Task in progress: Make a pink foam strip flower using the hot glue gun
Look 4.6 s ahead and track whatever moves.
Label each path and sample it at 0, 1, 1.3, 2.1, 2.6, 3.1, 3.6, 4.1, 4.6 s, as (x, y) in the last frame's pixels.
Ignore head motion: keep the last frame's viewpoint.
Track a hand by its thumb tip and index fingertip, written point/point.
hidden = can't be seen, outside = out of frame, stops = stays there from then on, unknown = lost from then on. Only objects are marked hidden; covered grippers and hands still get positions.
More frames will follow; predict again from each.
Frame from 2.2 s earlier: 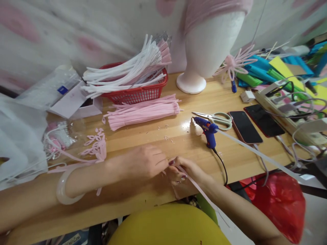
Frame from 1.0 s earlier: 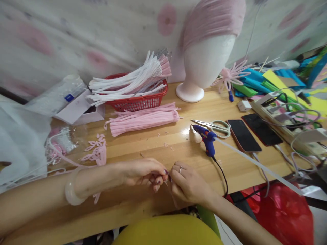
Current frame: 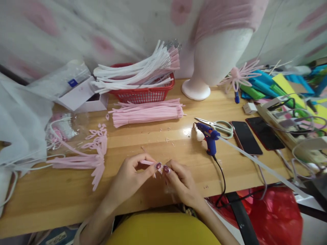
pink pipe cleaner: (160, 167) (162, 169) (157, 166) (160, 159) (156, 158) (165, 160) (161, 166) (156, 158) (154, 157)
thin pink ribbon: (172, 195) (168, 188) (170, 189) (169, 189) (171, 192) (168, 181) (173, 185) (154, 157) (151, 155)
left hand: (159, 163)/(157, 171) (158, 151)/(150, 156) (154, 149)/(140, 158) (154, 155)/(156, 148) (147, 151)/(150, 150) (154, 162)/(154, 164) (165, 169)/(156, 170) (155, 145)/(152, 157) (148, 145)/(145, 146)
right hand: (166, 168)/(168, 181) (158, 163)/(160, 172) (155, 168)/(157, 179) (159, 160)/(160, 171) (160, 162)/(157, 172) (166, 160)/(163, 168) (166, 163)/(167, 176) (158, 164)/(165, 175) (159, 164)/(162, 175)

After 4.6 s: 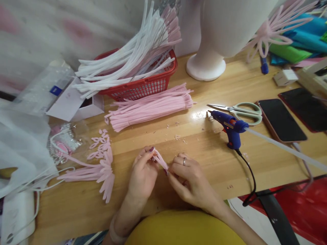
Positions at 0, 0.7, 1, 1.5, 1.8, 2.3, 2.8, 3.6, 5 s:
pink pipe cleaner: (163, 164) (166, 172) (168, 173) (167, 173) (167, 169) (178, 165) (185, 163) (178, 156) (179, 158)
thin pink ribbon: (160, 163) (194, 209) (192, 211) (191, 212) (192, 210) (182, 201) (185, 203) (179, 187) (177, 192)
left hand: (154, 151)/(151, 152) (153, 156)/(156, 164) (153, 155)/(155, 165) (154, 158)/(155, 167) (153, 159)/(156, 164) (158, 174)/(164, 179) (168, 175)/(175, 178) (167, 159)/(166, 166) (166, 167)/(170, 165)
right hand: (170, 172)/(176, 186) (168, 184)/(169, 194) (167, 187)/(175, 192) (169, 185)/(174, 193) (170, 178)/(170, 187) (185, 167)/(184, 179) (193, 160)/(191, 170) (186, 155)/(184, 167) (189, 157)/(181, 154)

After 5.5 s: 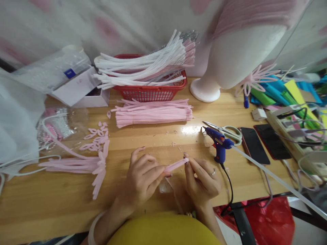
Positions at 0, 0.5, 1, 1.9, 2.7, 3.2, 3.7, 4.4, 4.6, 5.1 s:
pink pipe cleaner: (178, 164) (181, 154) stops
pink pipe cleaner: hidden hidden (155, 104) (162, 146) (182, 171) (180, 167) (186, 174) (196, 175) (212, 174) (204, 171)
thin pink ribbon: (174, 192) (166, 175) (164, 180) (152, 203) (161, 209) (160, 199) (163, 202) (149, 191) (155, 191) (175, 176)
left hand: (164, 169)/(166, 171) (150, 160)/(153, 160) (143, 163)/(150, 160) (140, 161)/(145, 151) (158, 153)/(158, 154) (152, 144)/(154, 147) (163, 152)/(164, 150) (153, 144)/(149, 143) (155, 141)/(152, 149) (142, 138)/(144, 132)
right hand: (188, 161)/(183, 157) (187, 145)/(184, 144) (149, 105)/(149, 102) (169, 151)/(165, 151) (210, 185)/(210, 198) unknown

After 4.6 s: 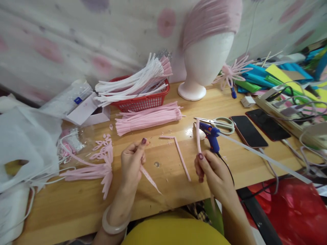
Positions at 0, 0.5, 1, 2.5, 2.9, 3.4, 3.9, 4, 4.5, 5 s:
pink pipe cleaner: (201, 161) (191, 157) (205, 146) (156, 154) (159, 156) (161, 161) (163, 160) (164, 160) (177, 161) (177, 151)
thin pink ribbon: (150, 179) (167, 165) (181, 156) (191, 173) (152, 165) (153, 168) (156, 167) (155, 167) (164, 166) (167, 167)
left hand: (144, 137)/(146, 147) (135, 138)/(138, 135) (138, 148)/(137, 150) (140, 152)/(140, 148) (135, 154)/(139, 152) (141, 147)/(144, 154) (143, 146)/(142, 156) (142, 146)/(140, 157) (146, 148)/(142, 158) (149, 152)/(153, 151)
right hand: (197, 156)/(195, 168) (183, 173)/(193, 172) (197, 150)/(195, 155) (162, 156)/(158, 157) (161, 158)/(159, 165) (165, 166)/(159, 166) (170, 164)/(163, 165) (172, 164)/(166, 169) (182, 166)/(180, 172) (175, 151)/(177, 162)

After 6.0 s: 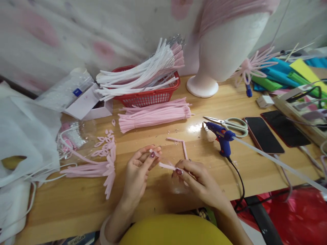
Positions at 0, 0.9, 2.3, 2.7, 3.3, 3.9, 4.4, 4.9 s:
pink pipe cleaner: (175, 169) (203, 131) hidden (174, 216) (164, 166) (162, 167) (165, 178) (165, 178)
thin pink ribbon: (159, 162) (181, 138) (195, 126) (194, 126) (189, 123) (188, 123) (188, 124) (193, 125)
left hand: (156, 153)/(152, 147) (140, 152)/(135, 149) (151, 155)/(152, 154) (151, 155)/(150, 154) (147, 157)/(149, 150) (152, 157)/(150, 150) (147, 154)/(142, 148) (137, 149)/(131, 145)
right hand: (176, 170)/(175, 180) (209, 136)/(204, 139) unknown

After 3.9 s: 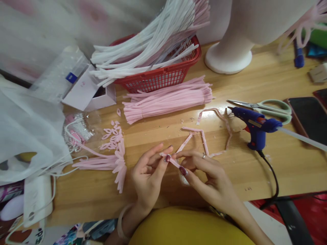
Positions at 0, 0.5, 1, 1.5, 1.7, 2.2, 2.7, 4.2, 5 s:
pink pipe cleaner: (179, 166) (184, 180) (184, 181) (182, 165) (187, 160) (189, 163) (193, 166) (195, 163) (192, 162)
thin pink ribbon: (214, 110) (216, 112) (224, 114) (226, 115) (226, 116) (217, 121) (212, 123) (208, 118) (210, 121)
left hand: (166, 154)/(162, 145) (160, 152)/(153, 143) (147, 146)/(140, 141) (154, 141)/(143, 135) (157, 137)/(145, 130) (156, 135)/(144, 132) (159, 136)/(146, 133) (164, 140)/(145, 123) (178, 151)/(159, 126)
right hand: (183, 170)/(183, 178) (188, 164)/(180, 167) (179, 167)/(174, 173) (176, 163)/(172, 170) (182, 159)/(173, 159) (185, 158)/(184, 154) (187, 152)/(181, 155) (189, 156)/(187, 162) (186, 154)/(180, 161)

